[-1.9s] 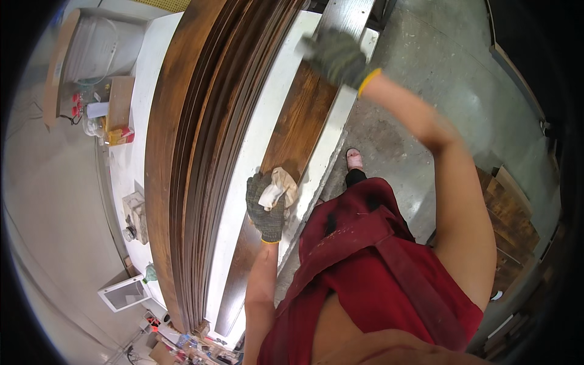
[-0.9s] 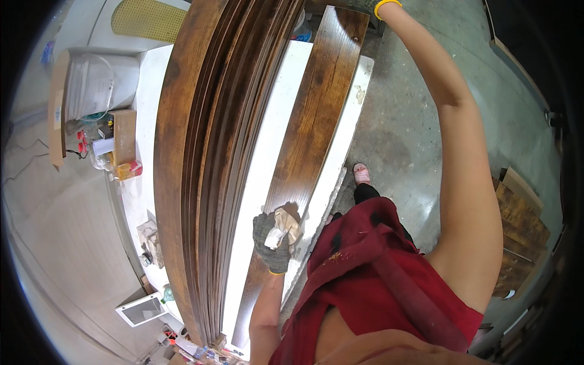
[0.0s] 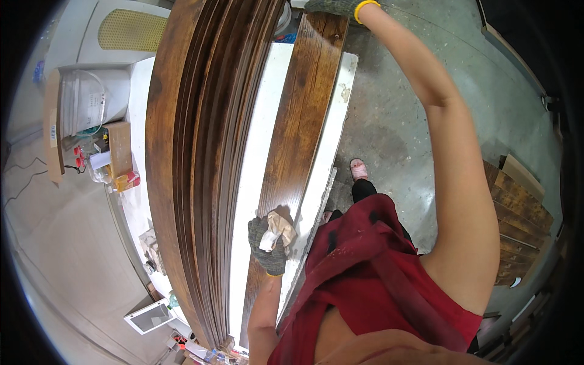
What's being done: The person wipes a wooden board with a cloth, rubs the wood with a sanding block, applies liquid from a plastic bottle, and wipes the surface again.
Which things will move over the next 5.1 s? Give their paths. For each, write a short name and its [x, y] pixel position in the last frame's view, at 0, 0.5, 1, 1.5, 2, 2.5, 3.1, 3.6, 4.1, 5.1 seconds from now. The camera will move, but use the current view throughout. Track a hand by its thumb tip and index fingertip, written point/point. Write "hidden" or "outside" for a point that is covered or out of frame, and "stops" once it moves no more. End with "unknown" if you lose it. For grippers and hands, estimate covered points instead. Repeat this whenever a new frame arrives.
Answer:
stained cream cloth: [277, 231] [276, 230] [276, 229] [276, 229] [269, 245] [267, 298] [272, 311] [276, 301] [285, 309] [281, 308]
white sanding block: [360, 4] [355, 10] [318, 142] [316, 156] [314, 169] [295, 247] [290, 267] [285, 232] [284, 236] [283, 242]
left hand: [277, 233]/[267, 223] [276, 233]/[268, 221] [276, 233]/[264, 220] [279, 235]/[267, 222] [266, 248]/[252, 244] [267, 304]/[258, 301] [275, 314]/[264, 312] [272, 310]/[268, 305] [281, 317]/[278, 312] [274, 315]/[269, 312]
right hand: [301, 4]/outside [353, 13]/outside [329, 160]/[317, 134] [350, 18]/[357, 3] [327, 184]/[314, 168] [309, 253]/[294, 242] [305, 272]/[287, 266] [298, 234]/[277, 232] [295, 234]/[275, 238] [294, 239]/[277, 245]

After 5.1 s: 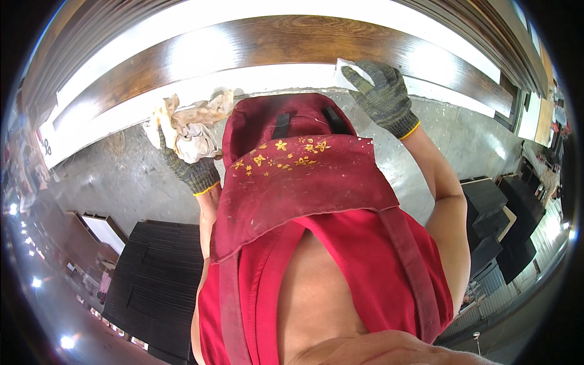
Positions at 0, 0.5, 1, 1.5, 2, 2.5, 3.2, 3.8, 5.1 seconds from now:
stained cream cloth: [190, 127] [189, 124] [187, 131] [185, 135] [188, 137] [207, 162] [208, 170] [191, 180] [211, 142]
white sanding block: [348, 75] [321, 70] [318, 62] [312, 57] [217, 56] [168, 60] [371, 61] [136, 55] [127, 38]
left hand: [171, 128]/[159, 116] [166, 133]/[162, 119] [171, 145]/[171, 130] [167, 140]/[173, 122] [170, 146]/[171, 134] [187, 169]/[186, 151] [182, 175]/[180, 157] [167, 184]/[157, 161] [199, 156]/[189, 141]
right hand: [355, 89]/[344, 68] [332, 85]/[315, 67] [325, 77]/[308, 56] [324, 74]/[307, 53] [228, 64]/[211, 52] [182, 71]/[164, 52] [383, 75]/[373, 50] [159, 52]/[125, 47] [155, 29]/[120, 34]

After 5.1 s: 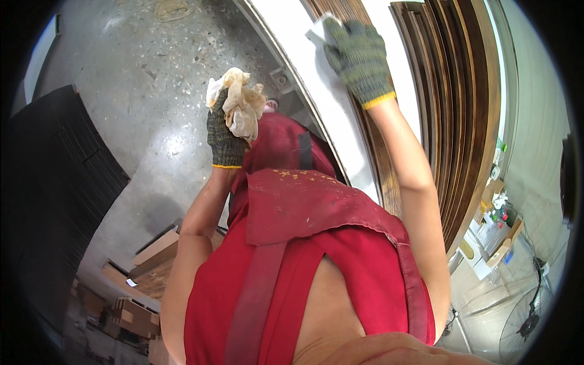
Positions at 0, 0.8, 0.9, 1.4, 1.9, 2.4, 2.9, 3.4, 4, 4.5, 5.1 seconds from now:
stained cream cloth: [238, 102] [238, 98] [238, 99] [247, 101] [372, 136] [302, 27] [337, 59] outside [348, 62] outside [358, 95]
white sanding block: [326, 27] [342, 100] [344, 111] [349, 149] [401, 164] stops
left hand: [224, 98]/[228, 83] [222, 93]/[230, 81] [229, 90]/[237, 79] [241, 86]/[251, 75] [364, 168]/[381, 163] [312, 37]/[312, 19] [338, 85]/[348, 72] outside [346, 84]/[358, 64] outside [356, 124]/[371, 108]
right hand: [331, 46]/[331, 23] [302, 7]/outside [316, 30]/[314, 9] [348, 164]/[354, 146] [394, 167]/[410, 165] stops

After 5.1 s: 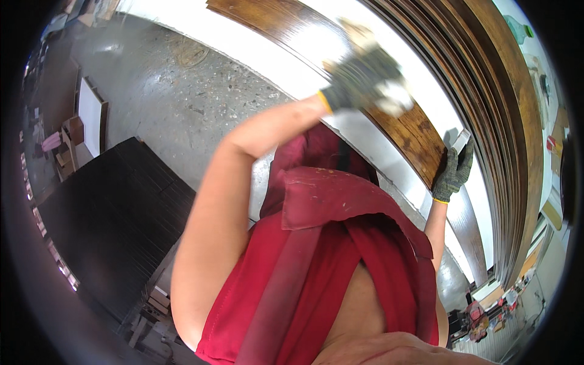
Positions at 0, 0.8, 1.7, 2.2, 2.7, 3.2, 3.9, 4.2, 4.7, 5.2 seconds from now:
stained cream cloth: [381, 73] [356, 50] [397, 97] [426, 158] [291, 1] [290, 2] [291, 2] [293, 2] outside outside
white sanding block: [461, 141] [462, 140] [478, 196] [478, 195] [460, 179] [431, 138] [437, 145] [422, 117] [458, 182] [419, 101]
left hand: [392, 107]/[402, 83] [363, 69]/[369, 54] [396, 109]/[408, 95] [415, 162]/[437, 158] [291, 8]/outside [293, 10]/outside [291, 9]/outside [294, 9]/outside [286, 5]/outside [291, 6]/outside
right hand: [453, 148]/[470, 140] [453, 148]/[468, 141] [470, 197]/[481, 198] [469, 197]/[482, 198] [451, 185]/[468, 177] [432, 149]/[438, 129] [436, 154]/[443, 134] [419, 131]/[427, 110] [451, 190]/[463, 177] [417, 116]/[423, 111]

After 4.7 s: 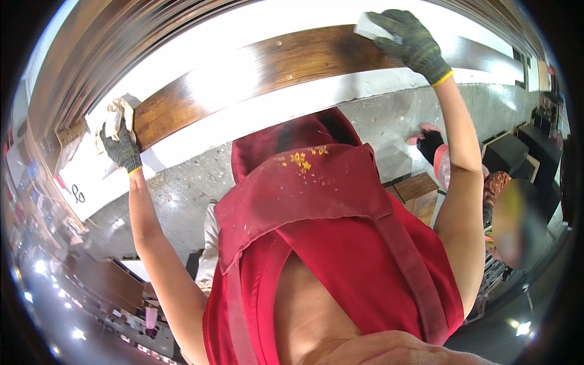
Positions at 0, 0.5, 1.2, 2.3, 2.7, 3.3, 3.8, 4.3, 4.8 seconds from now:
stained cream cloth: [116, 120] [112, 122] [236, 59] [116, 135] hidden hidden hidden hidden [186, 87]
white sanding block: [370, 26] [225, 47] hidden [438, 7] [207, 104] [114, 163] [116, 162] [175, 123] [227, 15]
left hand: [120, 122]/[111, 119] [122, 118]/[115, 108] [253, 67]/[245, 49] [108, 136]/[102, 133] [103, 142]/[96, 133] [98, 136]/[90, 130] [88, 139]/[85, 132] [84, 142]/[80, 135] [217, 95]/[188, 73]
right hand: [377, 40]/[367, 18] [242, 54]/[244, 42] [423, 26]/[421, 12] [432, 11]/[439, 3] [226, 108]/[199, 97] [122, 161]/[109, 160] [124, 159]/[110, 157] [190, 122]/[164, 119] [232, 29]/[230, 2]

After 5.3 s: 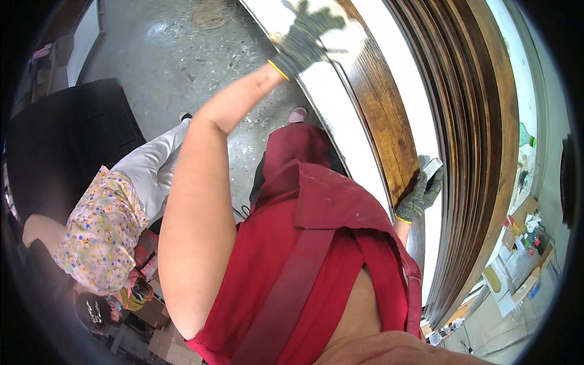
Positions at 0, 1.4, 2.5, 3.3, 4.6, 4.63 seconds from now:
stained cream cloth: [330, 34] outside [397, 154] [402, 154] [400, 159] [400, 158]
white sanding block: [432, 168] [423, 169] [373, 44] [379, 55] hidden hidden
left hand: [299, 12]/[329, 7] outside [377, 171]/[393, 158] [381, 180]/[397, 160] [389, 174]/[396, 161] [390, 174]/[397, 161]
right hand: [424, 172]/[440, 170] [411, 173]/[432, 167] [381, 63]/[382, 42] [383, 70]/[384, 45] outside outside

